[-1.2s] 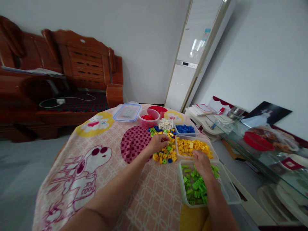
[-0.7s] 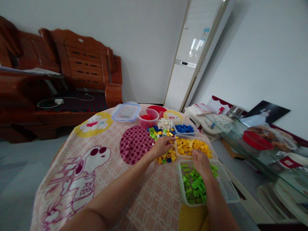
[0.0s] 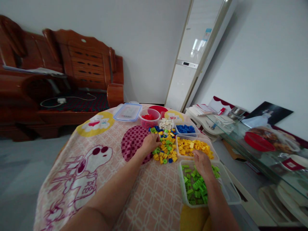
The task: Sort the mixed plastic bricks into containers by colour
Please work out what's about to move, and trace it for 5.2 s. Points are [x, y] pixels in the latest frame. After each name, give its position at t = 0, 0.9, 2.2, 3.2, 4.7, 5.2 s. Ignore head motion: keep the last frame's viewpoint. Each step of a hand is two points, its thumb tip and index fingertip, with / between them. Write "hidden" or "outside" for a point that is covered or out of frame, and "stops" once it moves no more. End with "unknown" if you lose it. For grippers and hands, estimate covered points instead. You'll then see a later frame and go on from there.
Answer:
left hand: [159, 143]/[158, 142] [159, 143]/[157, 143] [166, 141]/[169, 141] [166, 143]/[168, 143] [155, 141]/[157, 142] [154, 153]/[156, 152]

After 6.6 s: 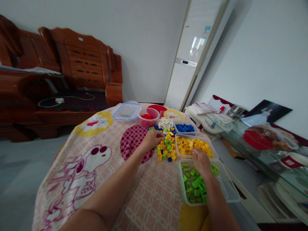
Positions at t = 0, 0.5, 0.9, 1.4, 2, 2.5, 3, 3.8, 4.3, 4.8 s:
yellow plastic brick: hidden [162, 146] [166, 143] [178, 145] hidden hidden hidden hidden hidden hidden
yellow plastic brick: hidden hidden hidden hidden [162, 150] [165, 146] [180, 149] hidden hidden hidden
yellow plastic brick: hidden hidden hidden hidden [160, 159] [160, 159] [160, 159] [160, 159] [164, 149] [179, 146]
left hand: [162, 139]/[164, 140] [161, 148]/[161, 148] [166, 144]/[167, 144] [176, 149]/[179, 145] [162, 153]/[158, 155] [163, 148]/[165, 149] [178, 151]/[182, 147] [163, 159]/[159, 158] [159, 149]/[163, 150] [179, 150]/[181, 145]

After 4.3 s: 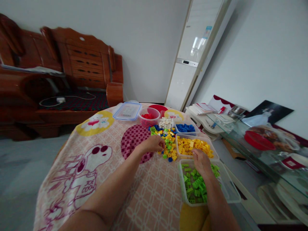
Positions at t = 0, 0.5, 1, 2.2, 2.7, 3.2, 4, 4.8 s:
yellow plastic brick: [164, 149] [180, 146] hidden hidden hidden hidden hidden hidden
yellow plastic brick: hidden hidden hidden hidden hidden [158, 138] [173, 141] hidden
left hand: [160, 149]/[164, 150] [179, 150]/[182, 145] [159, 137]/[162, 138] [174, 147]/[176, 146] [165, 140]/[169, 139] [155, 140]/[157, 140] [171, 144]/[173, 141] [161, 141]/[164, 139]

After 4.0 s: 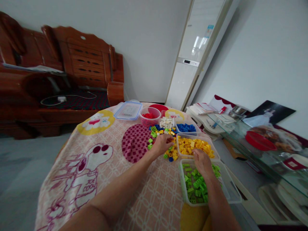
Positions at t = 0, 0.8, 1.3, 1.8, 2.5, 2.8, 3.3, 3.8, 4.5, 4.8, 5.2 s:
yellow plastic brick: hidden hidden hidden [164, 137] [169, 137] [182, 142] hidden hidden hidden hidden hidden
yellow plastic brick: hidden hidden hidden hidden hidden hidden hidden hidden [160, 137] [163, 136] [178, 142]
left hand: [172, 144]/[174, 141] [161, 140]/[165, 139] [162, 142]/[165, 139] [163, 141]/[165, 140] [167, 140]/[169, 138] [177, 148]/[182, 142] [158, 134]/[162, 132] [160, 140]/[160, 141] [159, 140]/[160, 141] [160, 139]/[163, 139] [174, 148]/[178, 147]

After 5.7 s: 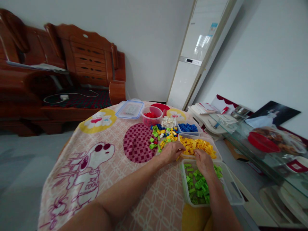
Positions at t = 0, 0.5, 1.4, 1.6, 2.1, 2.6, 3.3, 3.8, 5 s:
yellow plastic brick: hidden hidden [164, 142] [165, 142] [182, 145] hidden hidden hidden hidden
left hand: [180, 151]/[185, 151] [167, 143]/[170, 143] [162, 145]/[165, 145] [162, 144]/[165, 143] [179, 148]/[181, 147] [174, 144]/[178, 141] [160, 143]/[161, 142] [164, 140]/[167, 138] [162, 144]/[164, 146]

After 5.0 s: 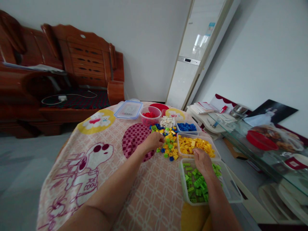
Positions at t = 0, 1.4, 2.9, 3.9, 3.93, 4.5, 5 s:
left hand: [160, 144]/[163, 146] [173, 142]/[177, 140] [177, 146]/[181, 143] [163, 140]/[166, 141] [163, 141]/[166, 142] [163, 146]/[165, 146] [163, 143]/[165, 143]

